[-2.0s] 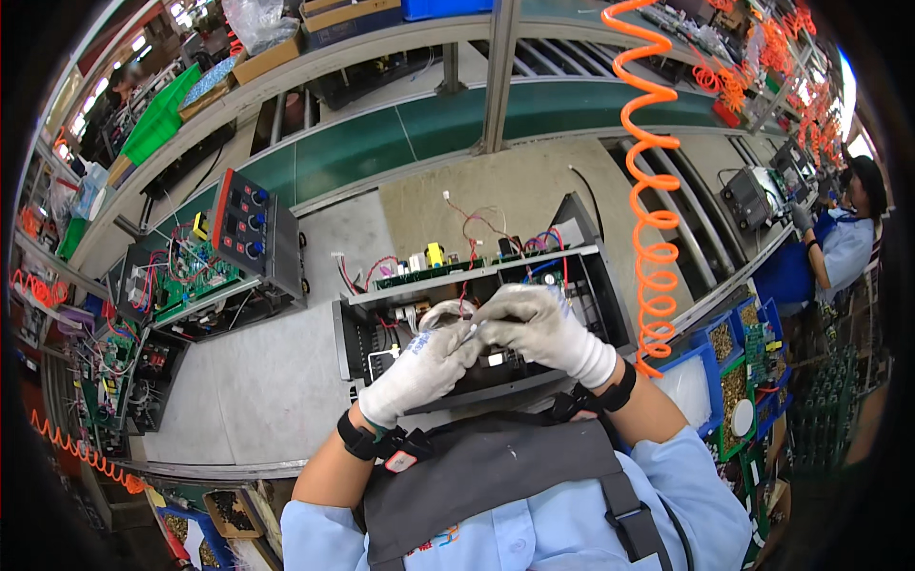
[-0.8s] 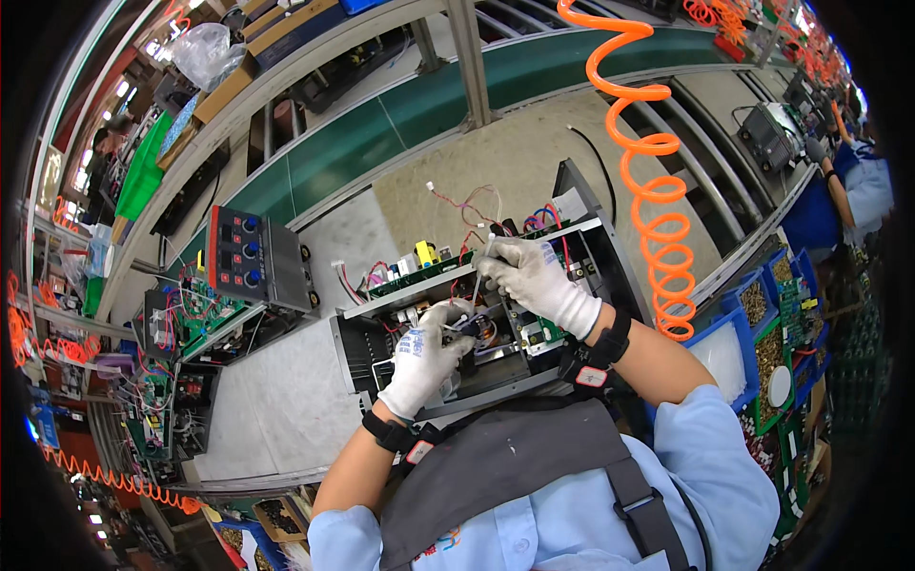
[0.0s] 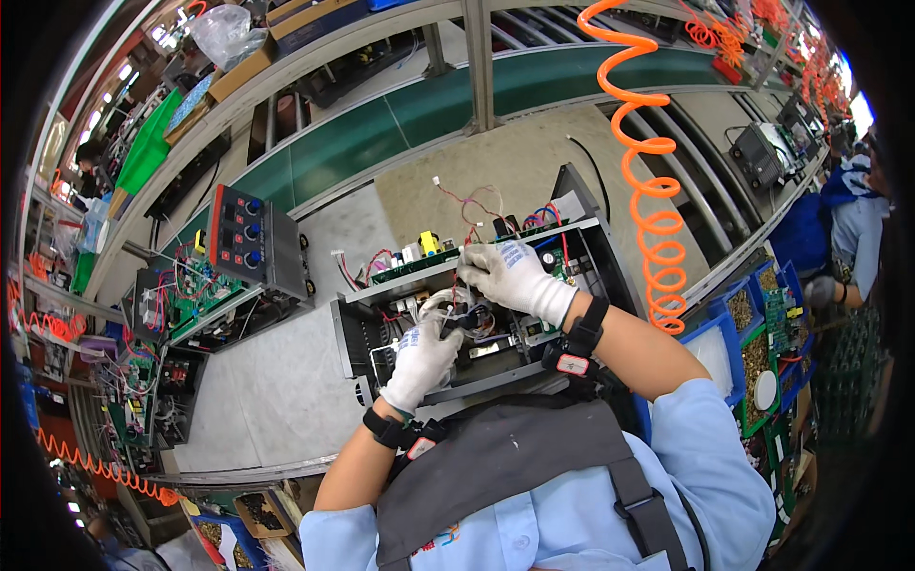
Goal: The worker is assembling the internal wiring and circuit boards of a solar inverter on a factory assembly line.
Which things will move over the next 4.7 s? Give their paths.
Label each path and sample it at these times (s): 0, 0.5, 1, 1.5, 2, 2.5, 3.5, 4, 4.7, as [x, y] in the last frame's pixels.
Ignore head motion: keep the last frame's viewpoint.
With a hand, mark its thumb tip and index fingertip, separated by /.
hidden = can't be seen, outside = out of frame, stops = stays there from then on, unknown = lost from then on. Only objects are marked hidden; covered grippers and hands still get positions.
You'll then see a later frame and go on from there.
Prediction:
grey inverter chassis with green circuit boards and wiring: [479, 305] [479, 305] [479, 305] [479, 305] [479, 305] [479, 305] [479, 305] [484, 312] [471, 278]
white cable tie: [456, 297] [457, 303] [462, 304] [465, 295] [461, 300] [467, 313] [462, 315] [472, 322] hidden
left hand: [457, 332]/[449, 315] [468, 327]/[458, 320] [472, 334]/[471, 336] [471, 320]/[460, 303] [472, 317]/[459, 304] [466, 328]/[472, 312] [461, 307]/[470, 302] [358, 327]/[349, 327] [334, 352]/[314, 324]
right hand: [463, 273]/[470, 269] [461, 284]/[469, 276] [478, 304]/[474, 299] [487, 298]/[481, 299] [479, 315]/[473, 307] [493, 322]/[467, 287] [474, 326]/[456, 297] [570, 192]/[574, 181] [619, 219]/[640, 191]

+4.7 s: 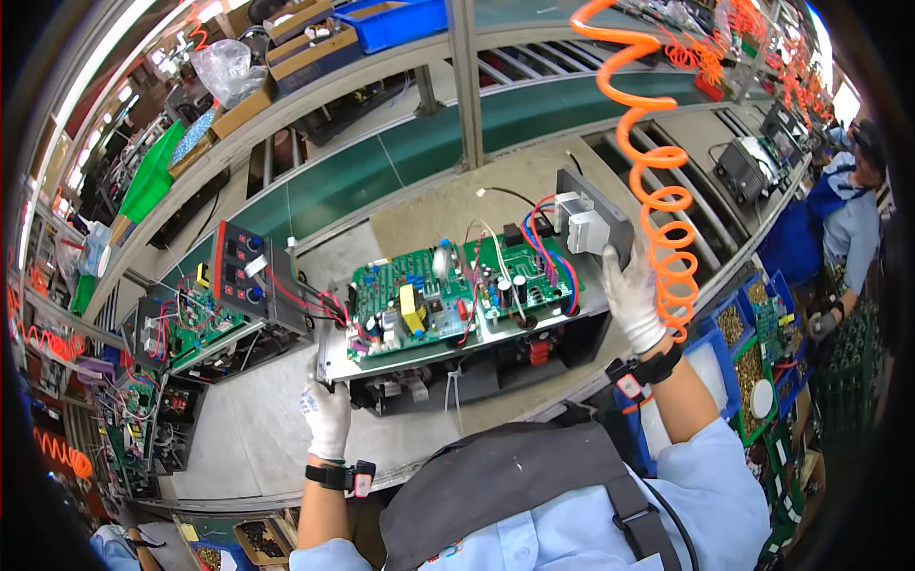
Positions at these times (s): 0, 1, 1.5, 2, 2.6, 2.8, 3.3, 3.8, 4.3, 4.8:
left hand: [337, 382]/[317, 355] [521, 334]/[513, 332] [495, 353]/[507, 360] [473, 417]/[478, 404] [438, 456]/[464, 440] [403, 406]/[436, 394] [411, 391]/[438, 386] [412, 393]/[439, 394] [502, 410]/[502, 410] [417, 378]/[426, 363]
right hand: [609, 251]/[628, 222] [564, 367]/[548, 353] [561, 365]/[550, 336] [490, 417]/[478, 395] [488, 298]/[488, 290] [488, 299]/[489, 292] [491, 302]/[488, 295] [488, 307]/[491, 296] [370, 348]/[373, 353] [433, 371]/[426, 356]

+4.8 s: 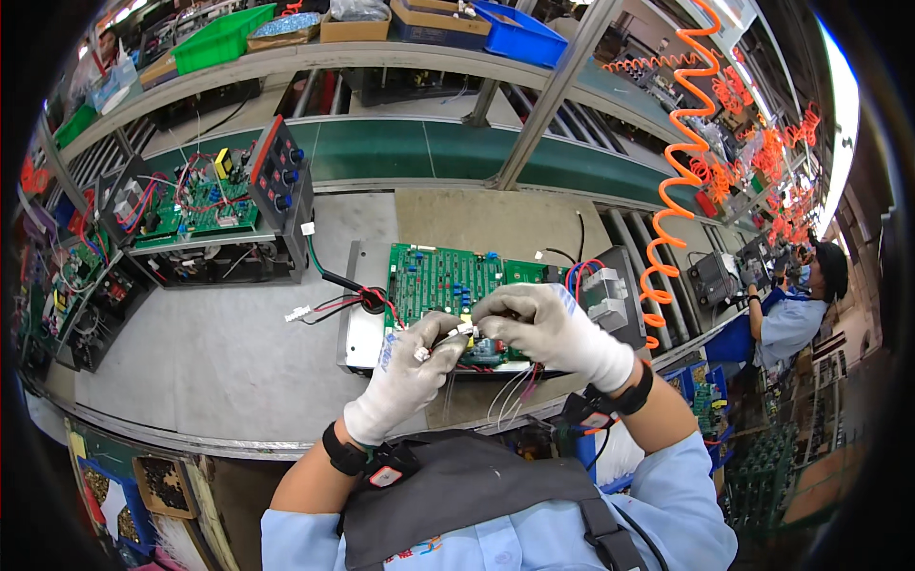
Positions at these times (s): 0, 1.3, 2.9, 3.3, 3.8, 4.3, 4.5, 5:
left hand: [463, 334]/[467, 326] [433, 333]/[447, 331] [486, 372]/[486, 356] [433, 327]/[433, 308] [395, 345]/[396, 335] [393, 346]/[393, 339] [388, 340]/[389, 332] [369, 360]/[369, 348]
right hand: [489, 329]/[481, 316] [428, 249]/[424, 245] [504, 374]/[500, 361] [498, 276]/[498, 268] [516, 280]/[518, 276] [509, 284]/[509, 282] [505, 280]/[505, 274] [549, 261]/[542, 253]

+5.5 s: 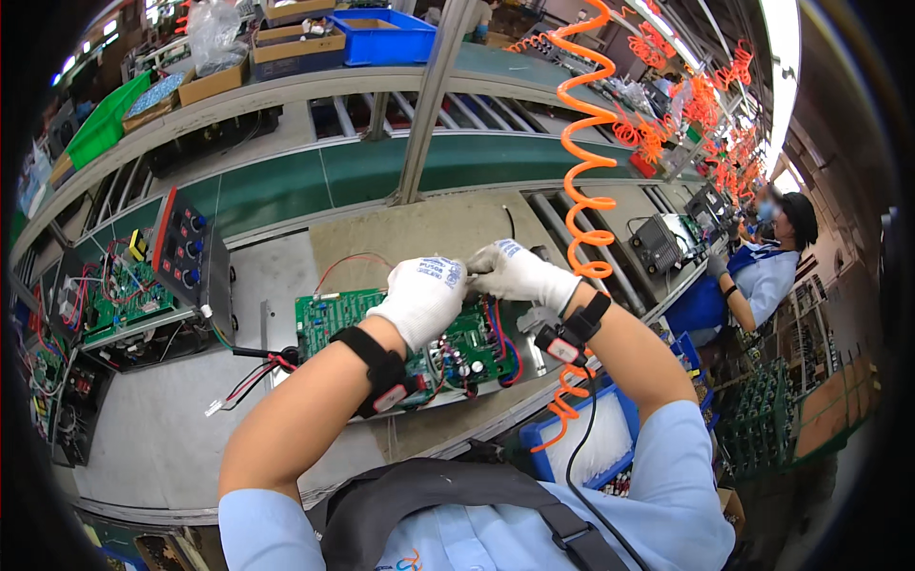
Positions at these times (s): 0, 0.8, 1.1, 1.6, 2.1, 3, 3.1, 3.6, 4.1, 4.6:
left hand: [461, 290]/[447, 281] [329, 436]/[331, 426] [338, 450]/[341, 441] [324, 460]/[326, 452] [275, 404]/[270, 375] [222, 415]/[242, 418] [220, 404]/[240, 407] [326, 322]/[321, 333] [319, 339]/[320, 325] [316, 329]/[319, 300]
right hand: [469, 284]/[466, 280] [495, 281]/[493, 282] [494, 283]/[492, 277] [498, 280]/[491, 270] [275, 411]/[261, 362] [276, 433]/[271, 409] [285, 442]/[281, 422] [351, 334]/[348, 291] [366, 312]/[363, 306] [342, 321]/[336, 310]

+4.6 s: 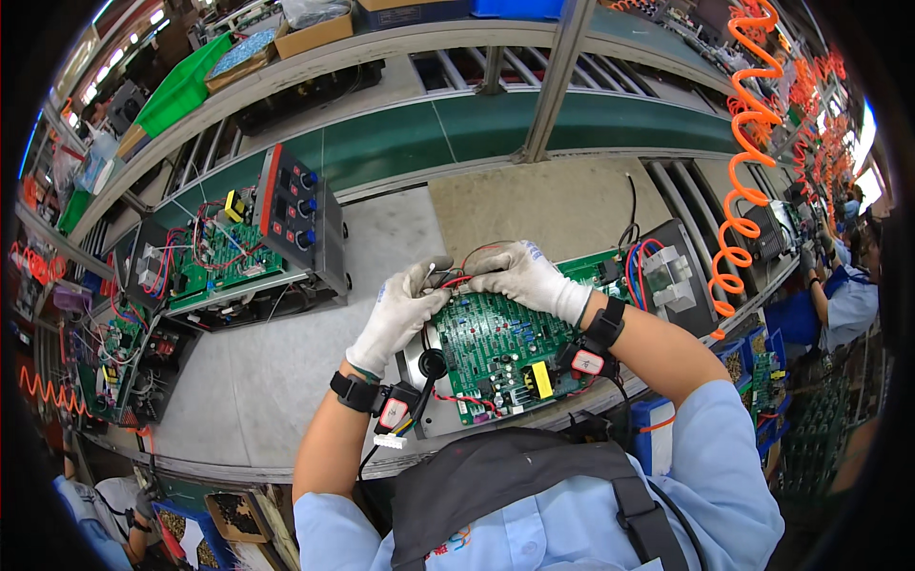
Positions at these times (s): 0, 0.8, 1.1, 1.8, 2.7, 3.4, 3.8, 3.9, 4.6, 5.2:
left hand: [447, 296]/[449, 265] [456, 305]/[455, 275] [412, 292]/[414, 272] [452, 382]/[457, 375] [430, 406]/[430, 419] [445, 417]/[434, 433] [450, 401]/[435, 414] [451, 399]/[437, 411] [447, 399]/[433, 411] [457, 449]/[463, 448]
right hand: [475, 289]/[467, 275] [481, 294]/[475, 277] [479, 289]/[475, 273] [433, 396]/[428, 389] [714, 253]/[725, 223] [681, 245]/[676, 215] [689, 269]/[691, 237] [687, 269]/[690, 235] [685, 271]/[689, 240] [498, 443]/[487, 401]

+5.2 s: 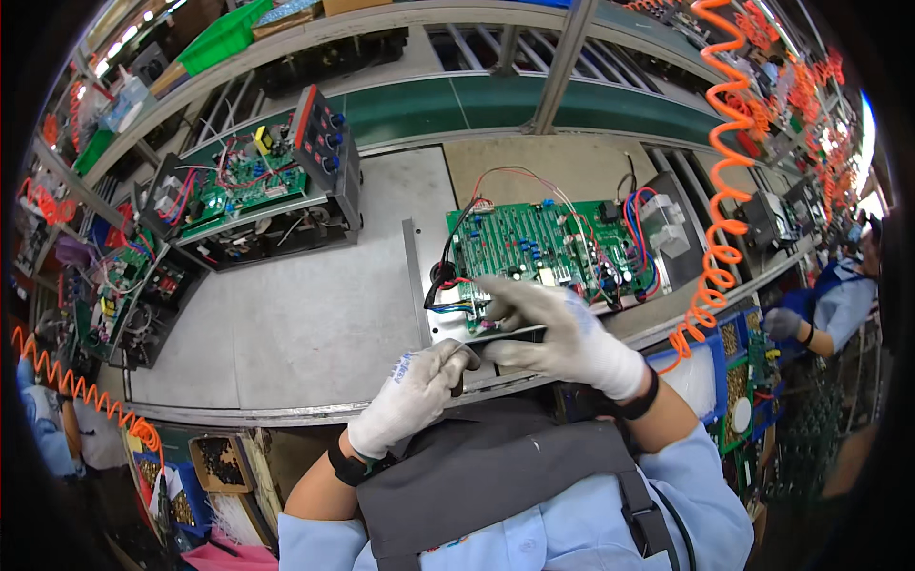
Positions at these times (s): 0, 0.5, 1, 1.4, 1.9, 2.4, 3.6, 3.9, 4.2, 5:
white cable tie: [503, 335] [467, 343] [434, 349] [411, 353] [442, 341] [449, 288] [430, 275] [429, 281] hidden hidden
left hand: [460, 361]/[466, 366] [389, 360]/[396, 353] [419, 295]/[432, 293] [442, 317]/[456, 314] [454, 309]/[466, 316] [440, 294]/[453, 300] [434, 286]/[434, 300] [423, 284]/[426, 281] [407, 319]/[405, 321] [396, 207]/[396, 203]
right hand: [505, 343]/[495, 299] [519, 323]/[521, 309] [458, 327]/[463, 263] [477, 292]/[480, 275] [452, 295]/[501, 271] [465, 301]/[466, 282] [455, 309]/[447, 292] [456, 310]/[449, 293] [448, 291]/[451, 280] [651, 225]/[654, 220]

